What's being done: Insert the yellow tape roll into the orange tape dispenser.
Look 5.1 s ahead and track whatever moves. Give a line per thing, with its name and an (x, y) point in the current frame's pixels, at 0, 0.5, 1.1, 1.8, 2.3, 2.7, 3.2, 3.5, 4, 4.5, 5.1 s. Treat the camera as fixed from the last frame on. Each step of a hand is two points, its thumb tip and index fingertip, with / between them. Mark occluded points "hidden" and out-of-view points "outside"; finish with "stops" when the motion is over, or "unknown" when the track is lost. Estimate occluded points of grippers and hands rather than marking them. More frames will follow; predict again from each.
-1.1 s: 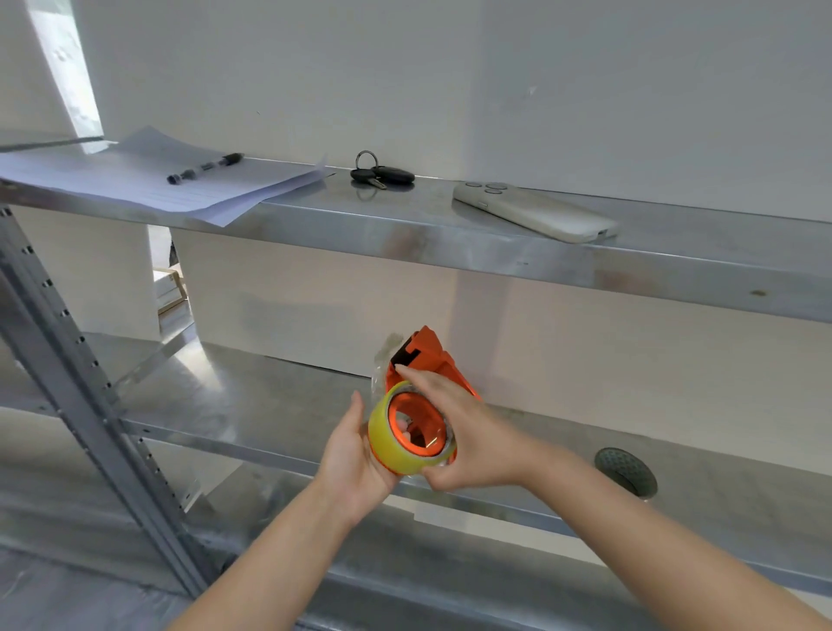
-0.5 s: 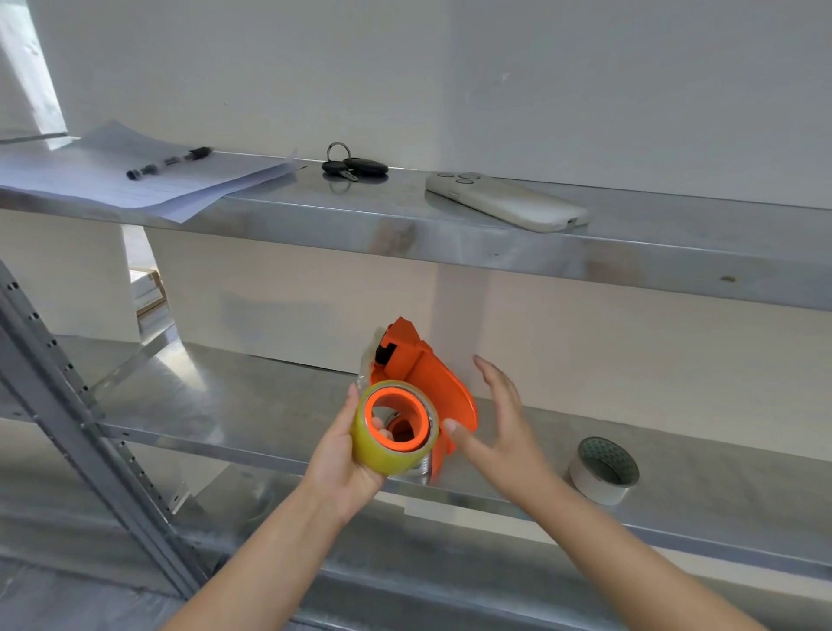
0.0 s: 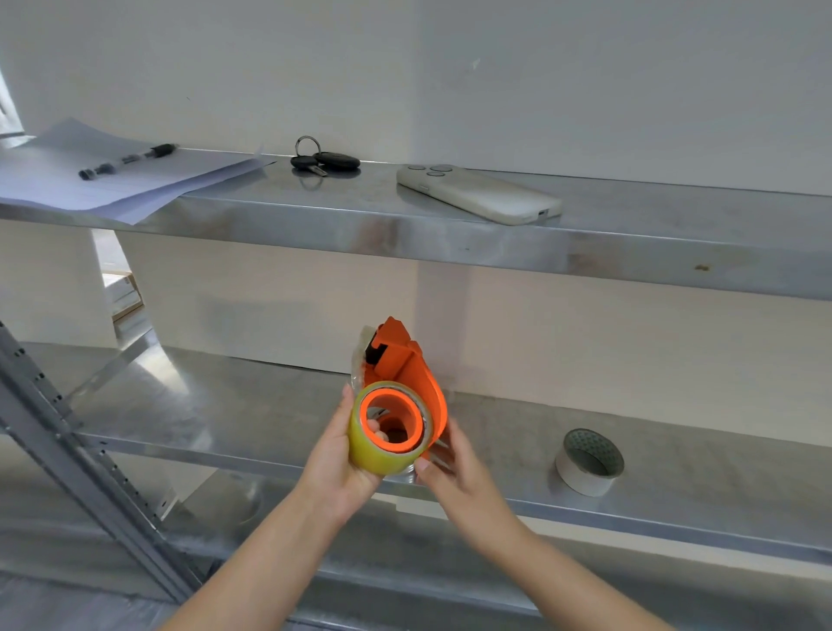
orange tape dispenser: (406, 380) (415, 399) (413, 427) (413, 422) (413, 429) (402, 437) (310, 414) (316, 395) (323, 402) (314, 427) (325, 404)
yellow tape roll: (389, 429) (387, 443) (372, 462) (371, 445) (367, 467) (356, 478) (276, 459) (288, 425) (298, 427) (282, 426) hidden
left hand: (353, 383)/(390, 402) (381, 398)/(403, 408) (391, 425)/(382, 442) (394, 444)/(375, 435) (367, 432)/(364, 442) (356, 440)/(357, 450) (267, 424)/(262, 442) (280, 393)/(297, 404) (282, 403)/(292, 421) (333, 367)/(335, 351) (572, 480)/(555, 418)
right hand: (410, 459)/(419, 406) (430, 376)/(441, 343) (414, 331)/(428, 347) (450, 352)/(455, 344) (421, 387)/(392, 393) (417, 392)/(399, 398) (294, 451)/(315, 390) (318, 403)/(317, 371) (324, 408)/(331, 376) (337, 373)/(357, 343) (589, 469)/(644, 442)

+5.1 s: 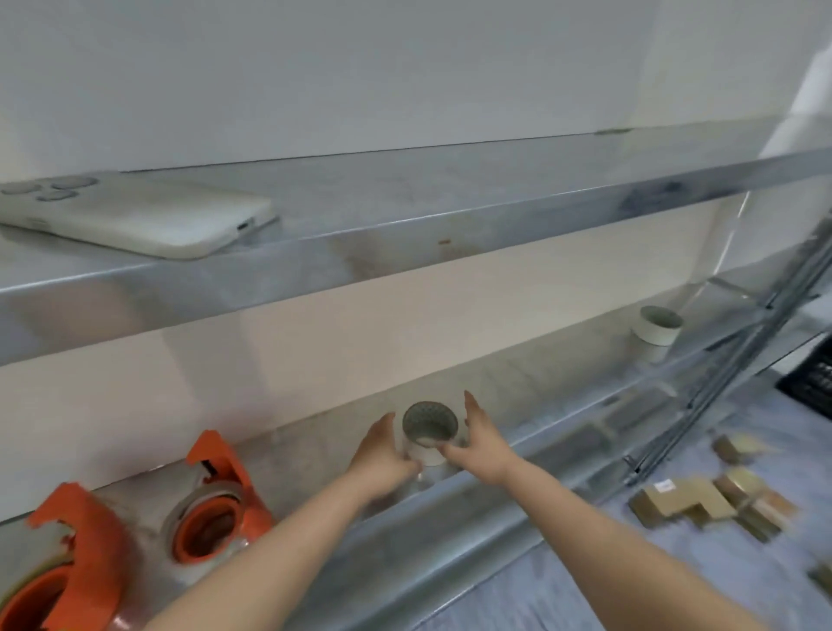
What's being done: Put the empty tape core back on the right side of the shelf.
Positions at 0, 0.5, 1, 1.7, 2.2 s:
empty tape core: (429, 432) (499, 399) (697, 356) (737, 303) (709, 295)
left hand: (423, 463)/(389, 407) (501, 424)/(477, 382) (695, 384)/(663, 344) (726, 320)/(705, 297) (706, 311)/(676, 296)
right hand: (433, 444)/(466, 391) (494, 422)/(501, 386) (687, 378)/(699, 346) (735, 320)/(739, 297) (713, 309)/(706, 286)

